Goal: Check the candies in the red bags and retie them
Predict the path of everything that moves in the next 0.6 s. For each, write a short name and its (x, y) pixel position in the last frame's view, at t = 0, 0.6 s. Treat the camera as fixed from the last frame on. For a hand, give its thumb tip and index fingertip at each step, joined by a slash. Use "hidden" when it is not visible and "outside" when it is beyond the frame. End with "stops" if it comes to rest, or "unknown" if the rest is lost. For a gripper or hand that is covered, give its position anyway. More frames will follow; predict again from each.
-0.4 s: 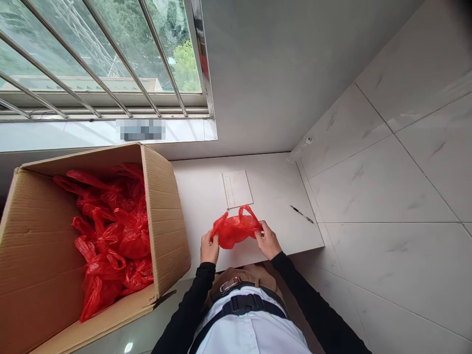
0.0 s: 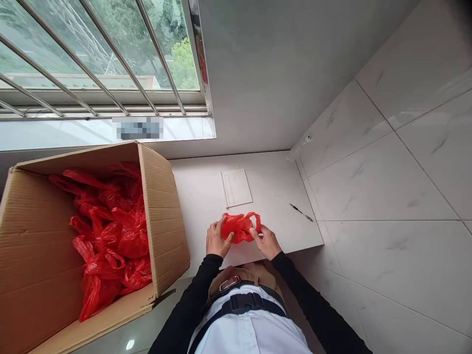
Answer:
left hand: (230, 232)/(226, 219) (233, 229)/(231, 236)
right hand: (253, 230)/(250, 231) (264, 233)/(263, 231)

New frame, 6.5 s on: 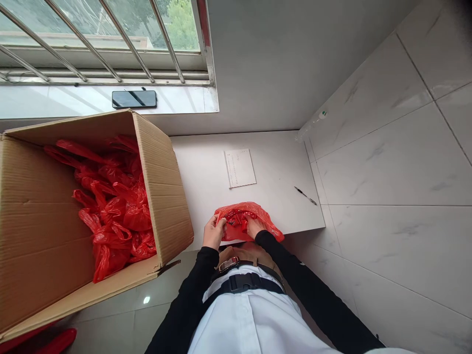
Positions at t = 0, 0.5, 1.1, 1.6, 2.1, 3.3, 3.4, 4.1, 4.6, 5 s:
red plastic candy bag: (243, 221) (242, 220) (252, 227) (250, 219) (251, 205) (232, 202) (231, 201) (237, 199) (236, 214) (241, 218)
left hand: (225, 214)/(226, 219) (226, 219)/(225, 226) (237, 224)/(236, 208) (234, 214)/(227, 198) (237, 207)/(241, 206) (241, 200)/(245, 194) (244, 202)/(247, 194) (241, 201)/(245, 205) (229, 212)/(237, 206) (233, 213)/(241, 205)

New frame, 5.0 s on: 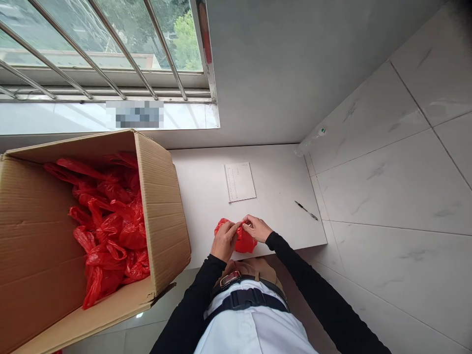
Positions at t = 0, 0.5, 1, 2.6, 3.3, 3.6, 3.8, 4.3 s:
red plastic candy bag: (242, 238) (238, 230) (234, 239) (126, 279) hidden hidden hidden hidden
left hand: (234, 232)/(243, 224) (221, 235)/(220, 234) (226, 235)/(225, 229) (135, 259)/(131, 254) unknown
right hand: (243, 225)/(241, 226) (259, 223)/(259, 216) (244, 235)/(243, 237) (204, 272)/(202, 261) (228, 252)/(224, 245) (248, 240)/(244, 236) (250, 242)/(247, 236) (239, 260)/(240, 251)

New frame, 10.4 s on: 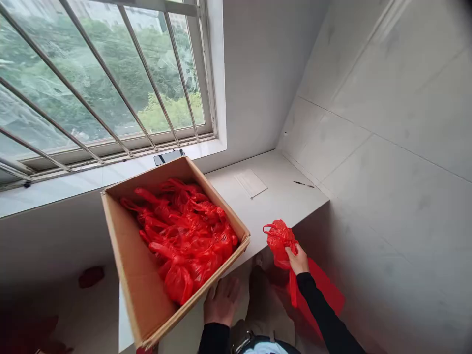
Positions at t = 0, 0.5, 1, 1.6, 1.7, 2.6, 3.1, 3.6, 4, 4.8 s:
red plastic candy bag: (283, 252) (277, 198) (282, 194) (288, 187) (288, 188) (281, 198) stops
red plastic candy bag: (278, 234) (269, 195) (270, 193) (267, 189) stops
right hand: (287, 245)/(288, 247) (275, 197)/(277, 196) (286, 191)/(282, 190) (294, 185)/(290, 185) (293, 184)/(288, 185) (286, 193)/(286, 193) unknown

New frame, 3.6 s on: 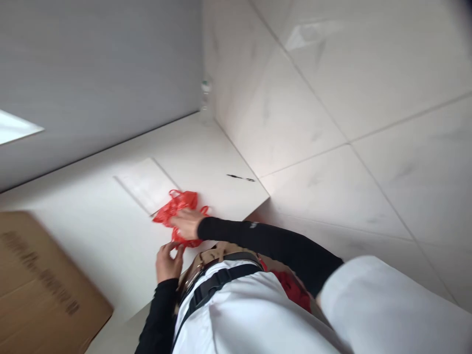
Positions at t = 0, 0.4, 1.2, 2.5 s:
red plastic candy bag: (187, 235) (187, 240) (185, 242) (180, 248)
left hand: (183, 243)/(182, 244) (183, 247)/(182, 248) (170, 256)/(166, 250) (151, 271)/(147, 274)
right hand: (186, 231)/(187, 222) (193, 241)/(190, 235) (206, 233)/(198, 224) (190, 249)/(191, 248)

